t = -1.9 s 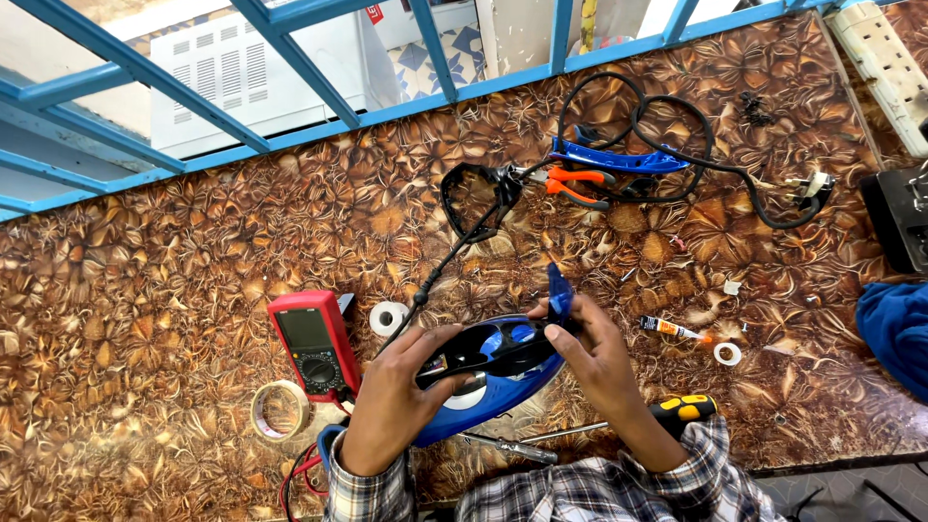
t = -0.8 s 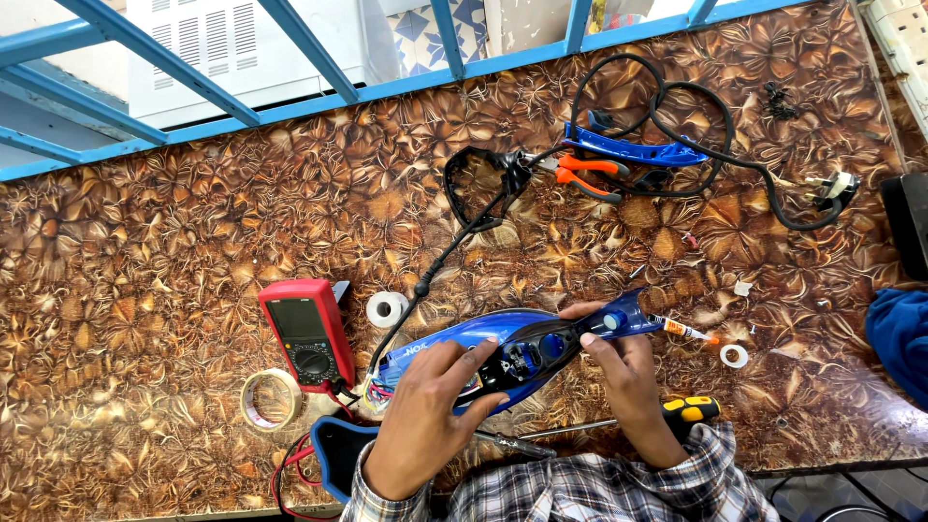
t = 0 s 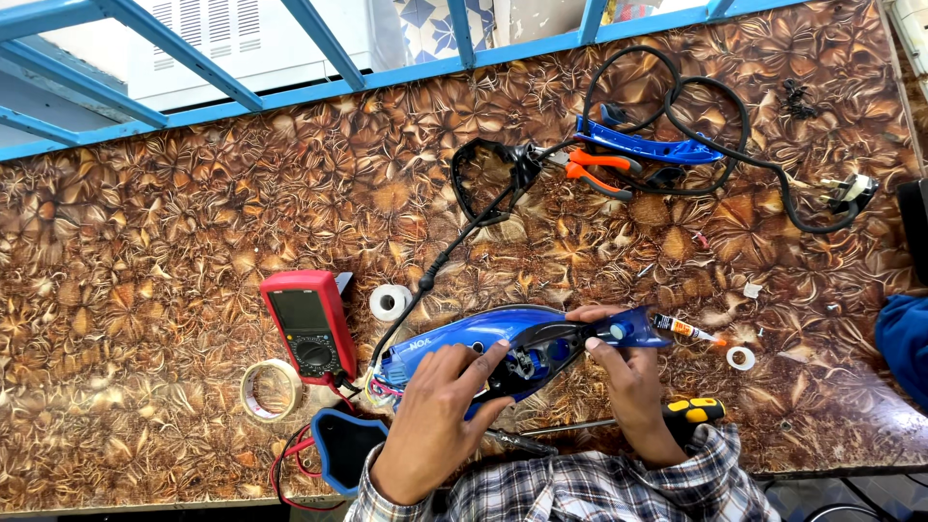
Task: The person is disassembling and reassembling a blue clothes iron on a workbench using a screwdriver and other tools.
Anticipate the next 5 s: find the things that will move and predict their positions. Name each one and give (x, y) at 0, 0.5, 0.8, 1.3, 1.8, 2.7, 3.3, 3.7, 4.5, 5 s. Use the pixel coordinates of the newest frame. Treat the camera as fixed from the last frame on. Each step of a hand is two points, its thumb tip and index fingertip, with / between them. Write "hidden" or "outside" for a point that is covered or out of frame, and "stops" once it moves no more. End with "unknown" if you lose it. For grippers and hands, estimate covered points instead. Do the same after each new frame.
black and blue iron handle cover: (554, 352) (550, 346) (550, 344) (561, 337) (570, 334) (563, 332) (573, 333) (571, 335) (573, 334) (579, 334)
left hand: (511, 402)/(503, 340) (515, 395)/(503, 335) (513, 393)/(505, 330) (557, 378)/(537, 326) (556, 372)/(542, 321) (544, 343)/(544, 334) (554, 354)/(545, 333) (547, 340)/(545, 330) (549, 341)/(547, 330) (564, 360)/(555, 336)
right hand: (588, 338)/(585, 319) (584, 332)/(571, 320) (582, 330)/(573, 314) (584, 333)/(593, 301) (587, 332)/(605, 285) (574, 345)/(559, 316) (635, 279)/(636, 271) (643, 300)/(628, 274) (610, 352)/(612, 331) (606, 350)/(601, 341)

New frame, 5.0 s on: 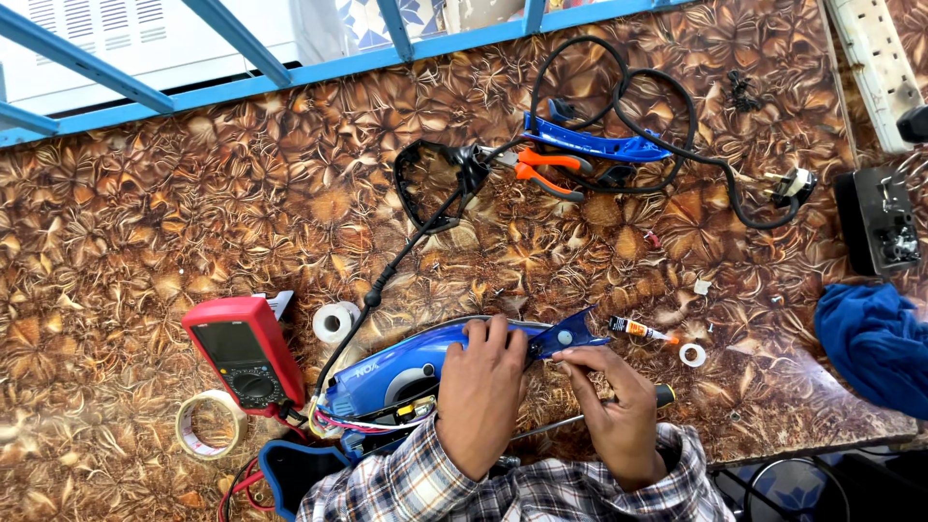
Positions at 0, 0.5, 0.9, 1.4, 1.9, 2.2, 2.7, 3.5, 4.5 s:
black and blue iron handle cover: (539, 347) (536, 341) (536, 341) (536, 339) (535, 336) (533, 340) (521, 354) (503, 364) (494, 372)
left hand: (525, 374)/(515, 351) (513, 357)/(513, 352) (511, 354)/(511, 352) (509, 352)/(511, 347) (510, 352)/(509, 345) (509, 351)/(507, 346) (519, 401)/(498, 340) (492, 413)/(465, 347) (493, 413)/(462, 348)
right hand: (565, 367)/(560, 359) (535, 369)/(533, 354) (528, 370)/(521, 355) (521, 370)/(517, 359) (526, 370)/(519, 340) (530, 374)/(521, 358) stops

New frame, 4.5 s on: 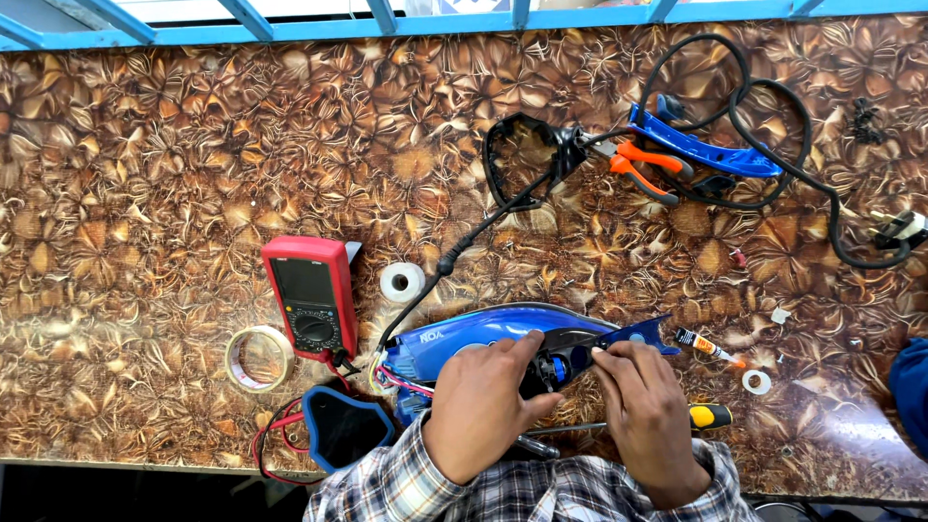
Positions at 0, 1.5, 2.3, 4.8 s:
black and blue iron handle cover: (566, 361) (596, 344) (592, 348) hidden
black and yellow screwdriver: (692, 418) (765, 414) (649, 412) hidden
left hand: (562, 402)/(538, 332) (561, 356)/(563, 340) (559, 356)/(561, 348) unknown
right hand: (595, 373)/(597, 352) (821, 431)/(873, 424) (653, 458)/(672, 394) unknown

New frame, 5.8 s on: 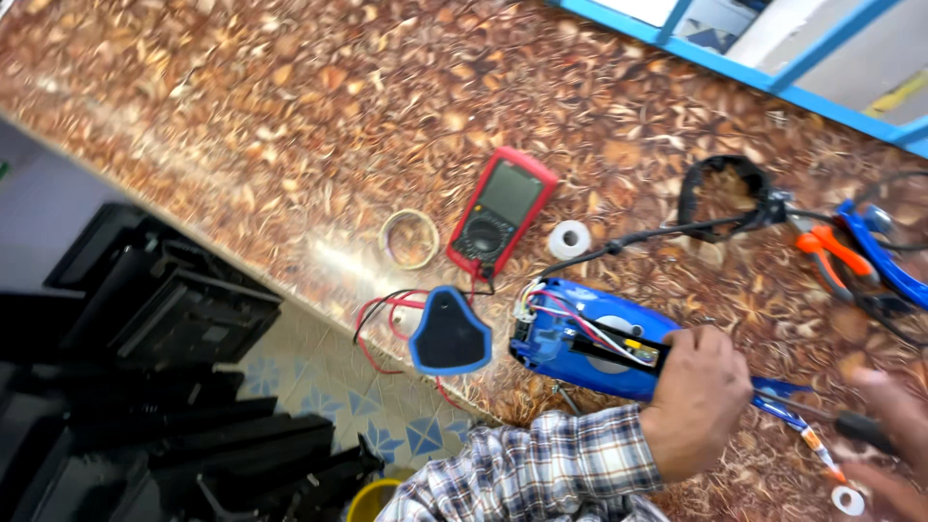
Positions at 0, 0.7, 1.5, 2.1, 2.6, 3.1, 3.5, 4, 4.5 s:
black and blue iron handle cover: (760, 389) (743, 384) (739, 376) hidden hidden hidden hidden (744, 384) (743, 388)
black and yellow screwdriver: (848, 426) (894, 423) (917, 419) outside (894, 426) (904, 421) (890, 421) (860, 420) (850, 413)
left hand: (729, 384)/(720, 365) (710, 385)/(717, 372) (707, 379)/(704, 362) (699, 379)/(707, 368) (693, 381)/(705, 374) (704, 380)/(712, 367) (708, 373)/(726, 355) (722, 382)/(714, 371) (719, 386)/(713, 371)
right hand: (851, 473)/(852, 374) (835, 466)/(868, 399) (896, 486)/(840, 393) (894, 505)/(848, 404) (884, 475)/(880, 399) (920, 468)/(893, 394) outside/(860, 389) (881, 495)/(833, 419) (811, 434)/(874, 402)

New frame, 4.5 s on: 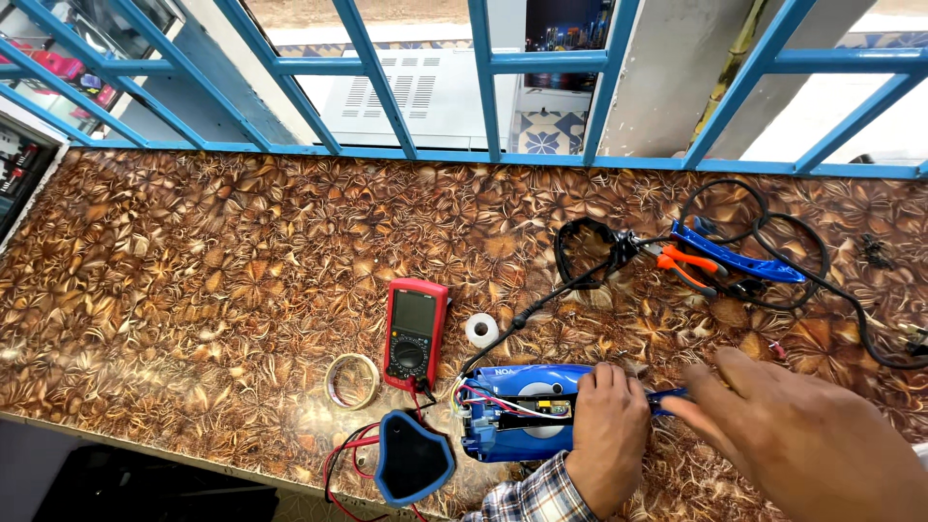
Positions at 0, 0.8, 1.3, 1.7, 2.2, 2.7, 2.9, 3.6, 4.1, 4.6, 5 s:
right hand: (672, 425)/(698, 380) outside/(659, 425) (712, 446)/(663, 390) (680, 447)/(693, 407) (723, 470)/(679, 423) (748, 420)/(676, 405) (686, 405)/(735, 390) (748, 480)/(674, 418) (705, 442)/(657, 401) (657, 420)/(715, 418) (711, 435)/(707, 428)

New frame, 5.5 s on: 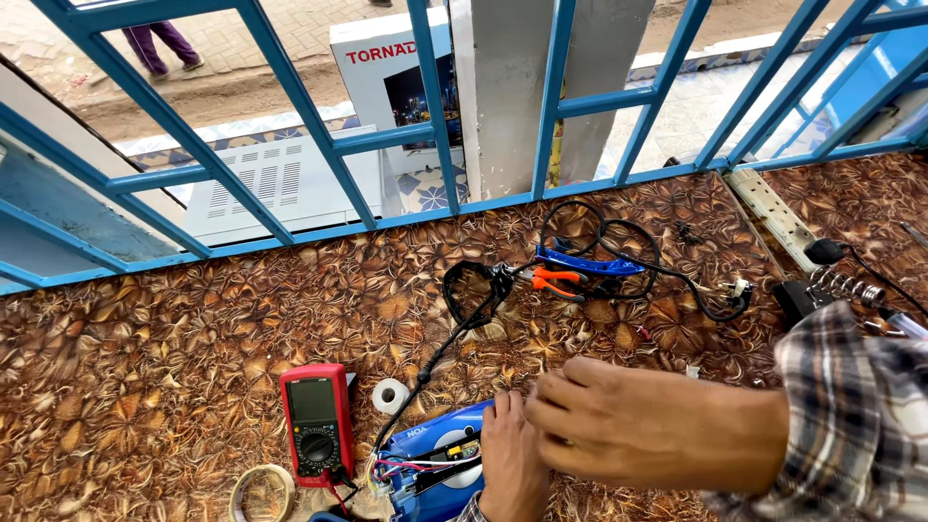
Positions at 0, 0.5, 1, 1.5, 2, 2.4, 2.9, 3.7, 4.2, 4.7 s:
left hand: (539, 426)/(536, 411) (533, 436)/(533, 412) (534, 440)/(530, 413) (540, 440)/(536, 413) (535, 438)/(531, 411) (534, 442)/(530, 413) (536, 450)/(532, 416) (525, 445)/(539, 425) (529, 434)/(535, 416) (523, 436)/(535, 419)
right hand: (579, 447)/(554, 437) (578, 423)/(576, 414) (585, 454)/(579, 434) (581, 420)/(537, 410) (575, 425)/(577, 412) (585, 441)/(573, 431) (558, 429)/(572, 402) (572, 412)/(586, 406) (576, 441)/(580, 415) (561, 402)/(582, 401)

